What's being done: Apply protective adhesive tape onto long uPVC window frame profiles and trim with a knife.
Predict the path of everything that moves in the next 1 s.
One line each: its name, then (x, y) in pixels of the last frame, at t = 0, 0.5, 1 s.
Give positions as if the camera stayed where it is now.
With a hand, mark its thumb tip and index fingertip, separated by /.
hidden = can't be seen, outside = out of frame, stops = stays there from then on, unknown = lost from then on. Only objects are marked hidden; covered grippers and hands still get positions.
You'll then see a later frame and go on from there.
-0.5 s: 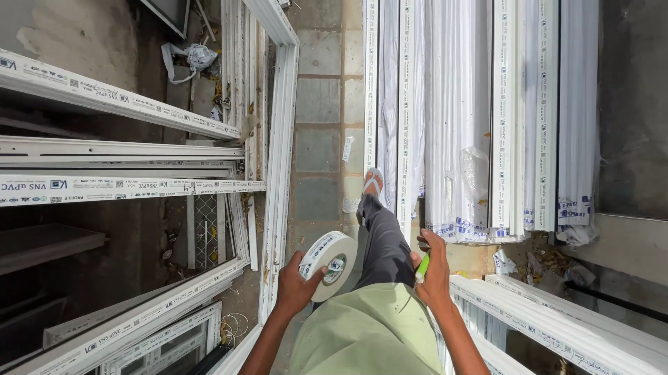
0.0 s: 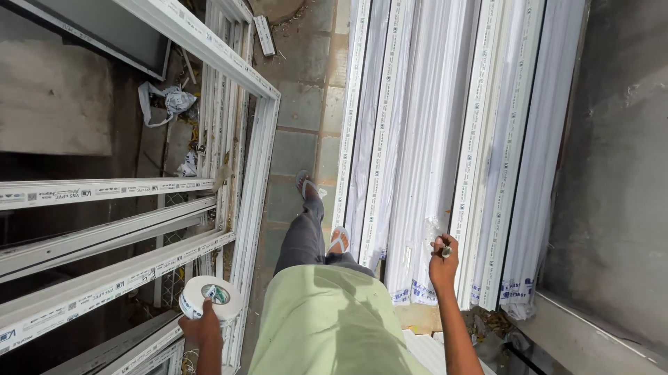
white roll of printed adhesive tape: (212, 299) (246, 125) outside
green-handled knife: (445, 250) (430, 140) outside
left hand: (210, 297)/(194, 313) (250, 118)/(228, 121) outside
right hand: (436, 239)/(440, 233) (422, 131)/(424, 134) outside

